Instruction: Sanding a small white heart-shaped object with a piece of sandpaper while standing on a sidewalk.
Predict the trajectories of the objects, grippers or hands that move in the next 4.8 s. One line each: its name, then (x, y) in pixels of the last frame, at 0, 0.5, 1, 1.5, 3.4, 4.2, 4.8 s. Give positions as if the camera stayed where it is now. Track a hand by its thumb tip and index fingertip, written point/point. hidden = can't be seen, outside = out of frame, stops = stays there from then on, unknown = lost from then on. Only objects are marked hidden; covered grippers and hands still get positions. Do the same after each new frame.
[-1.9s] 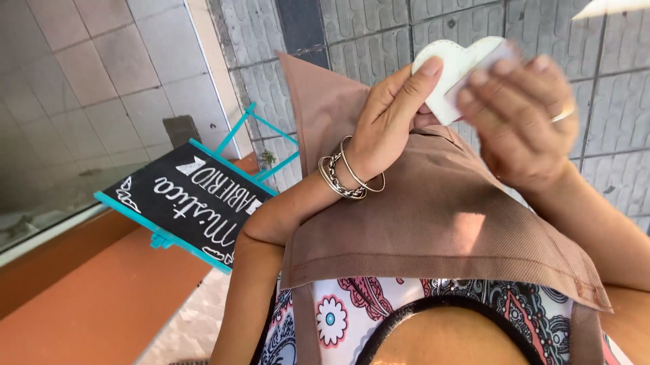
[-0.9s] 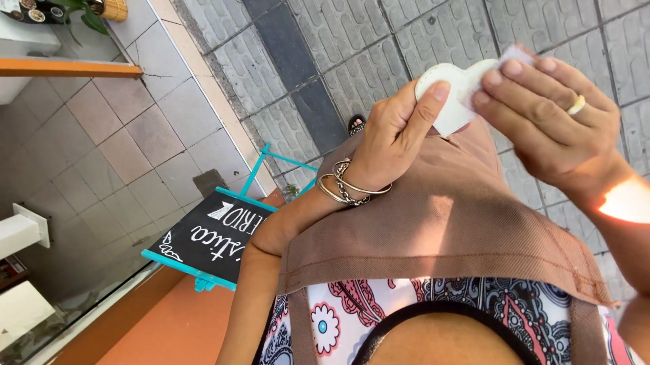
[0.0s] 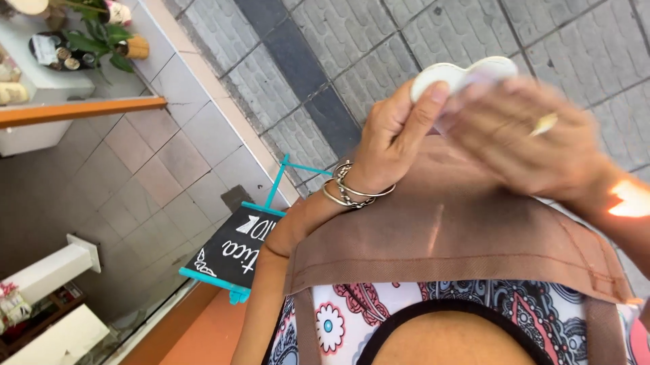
small white heart-shaped piece: (459, 83) (459, 102) (448, 102) (452, 95) (454, 79) (430, 69) (445, 71)
piece of lilac sandpaper: (475, 89) (521, 78) (473, 113) (462, 111) hidden (469, 78) (506, 58)
left hand: (436, 100)/(451, 75) (437, 103)/(453, 93) (423, 107)/(440, 95) (431, 110)/(445, 88) (426, 95)/(448, 77) (413, 89)/(428, 80) (430, 88)/(446, 69)
right hand: (462, 132)/(442, 119) (515, 108)/(488, 102) (468, 149)/(446, 139) (458, 138)/(446, 123) unknown

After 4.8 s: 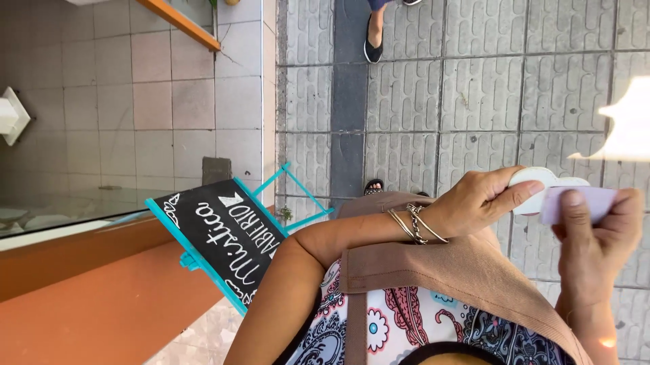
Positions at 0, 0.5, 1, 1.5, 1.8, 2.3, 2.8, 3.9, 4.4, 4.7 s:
small white heart-shaped piece: (545, 188) (556, 199) (553, 197) (557, 207) (557, 214) (555, 209) (550, 206) (547, 206) (547, 210) (549, 219)
piece of lilac sandpaper: (580, 206) (608, 223) (610, 226) (612, 224) (616, 223) (622, 228) (574, 236) (591, 223) outside (649, 225)
left hand: (533, 192)/(539, 186) (542, 197)/(548, 186) (536, 198)/(544, 187) (540, 206)/(547, 192) (540, 212)/(544, 203) (537, 210)/(545, 196) (534, 206)/(539, 194) (532, 209)/(535, 193) (532, 205)/(536, 197) (546, 213)/(543, 209)
right hand: (581, 191)/(599, 203) (596, 200)/(619, 234) (601, 211)/(636, 225) (578, 202)/(609, 219) (580, 197)/(613, 225) (581, 205)/(619, 233) (544, 215)/(580, 234) (566, 200)/(600, 229) outside/(631, 214) (644, 225)/outside

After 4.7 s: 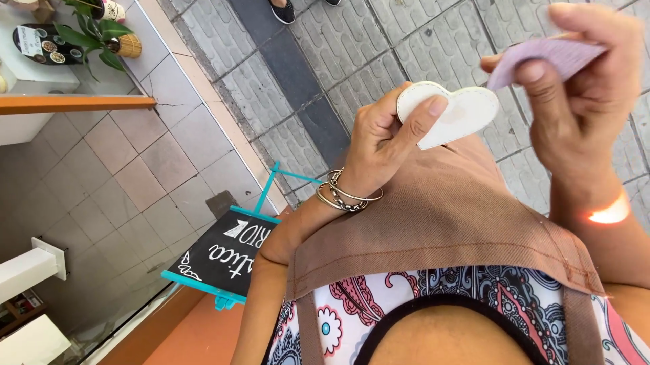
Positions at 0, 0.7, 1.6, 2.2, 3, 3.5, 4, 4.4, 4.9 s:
small white heart-shaped piece: (450, 114) (500, 137) (513, 123) (486, 106) (478, 95) (457, 85) (456, 90) (450, 90) (307, 85)
piece of lilac sandpaper: (546, 61) (561, 129) (546, 147) (541, 131) (530, 84) (510, 67) (501, 78) (496, 85) (572, 17)
left hand: (438, 111)/(444, 104) (497, 125)/(491, 122) (519, 109)/(512, 98) (481, 94)/(477, 78) (478, 100)/(473, 77) (459, 89)/(455, 68) (452, 92)/(447, 74) (450, 88)/(445, 73) (305, 83)/(304, 78)
right hand: (539, 65)/(555, 40) (536, 134)/(545, 121) (554, 134)/(540, 131) (533, 135)/(540, 112) (523, 88)/(519, 74) (499, 73)/(495, 57) (515, 88)/(496, 68) (502, 87)/(490, 65) (585, 6)/outside

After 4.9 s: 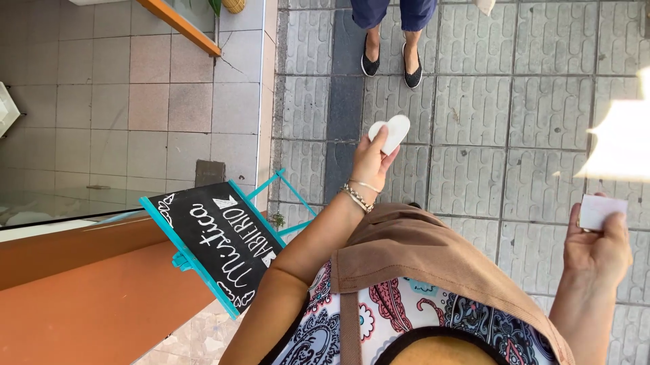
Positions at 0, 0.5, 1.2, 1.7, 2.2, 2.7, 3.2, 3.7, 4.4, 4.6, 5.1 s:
small white heart-shaped piece: (390, 134) (481, 192) (497, 196) (506, 196) (523, 187) (546, 198) (551, 207) (556, 189) (579, 204) (582, 220) (574, 290)
piece of lilac sandpaper: (602, 213) (513, 192) (531, 192) (534, 189) (577, 198) (583, 222) (595, 217) (585, 235) (608, 255) (593, 259) outside
left hand: (392, 132)/(389, 127) (480, 191)/(478, 182) (495, 196)/(492, 187) (508, 196)/(509, 185) (526, 188)/(519, 176) (547, 202)/(542, 195) (554, 210)/(546, 206) (555, 187)/(547, 184) (577, 202)/(569, 201) (577, 218)/(575, 215) (575, 294)/(586, 293)
right hand: (616, 212)/(612, 204) (519, 193)/(504, 180) (535, 203)/(530, 179) (542, 207)/(549, 179) (569, 220)/(594, 190) (581, 243)/(596, 215) (599, 238)/(613, 210) (594, 250)/(600, 222) (631, 270)/(611, 245) (604, 266)/(601, 247) (634, 363)/outside

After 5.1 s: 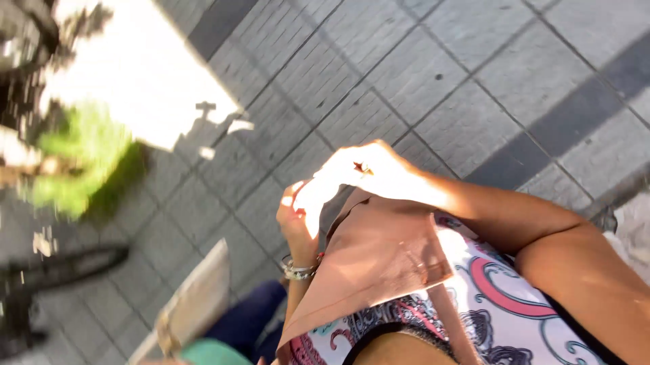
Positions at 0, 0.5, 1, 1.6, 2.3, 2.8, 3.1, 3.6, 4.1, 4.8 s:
small white heart-shaped piece: (317, 193) (315, 76) outside outside outside outside outside outside outside outside
piece of lilac sandpaper: (304, 158) (325, 48) outside outside outside outside outside outside outside outside
left hand: (319, 190)/(313, 184) (327, 76)/(322, 73) outside outside outside outside outside outside outside outside
right hand: (329, 178)/(332, 177) (329, 57)/(321, 44) outside outside outside outside outside outside outside outside

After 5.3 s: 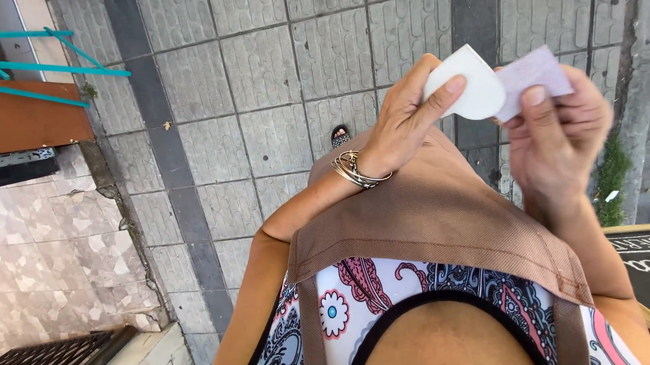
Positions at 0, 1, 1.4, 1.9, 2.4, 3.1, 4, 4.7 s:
small white heart-shaped piece: (465, 84) (424, 81) (416, 81) (415, 84) (413, 90) (410, 105) (395, 74) (392, 114)
piece of lilac sandpaper: (532, 82) (448, 92) (461, 67) (455, 73) (457, 67) (436, 71) (414, 94) (436, 95)
left hand: (455, 87)/(440, 98) (402, 97)/(421, 90) (395, 100)/(416, 89) (392, 102)/(410, 97) (392, 107)/(405, 115) (394, 115)/(412, 114) (388, 97)/(400, 75) (383, 111)/(394, 93)
right hand: (522, 102)/(521, 78) (448, 103)/(430, 87) (445, 93)/(426, 84) (436, 100)/(433, 81) (425, 106)/(441, 74) (443, 106)/(411, 110) (426, 112)/(399, 114) (429, 130)/(409, 130)

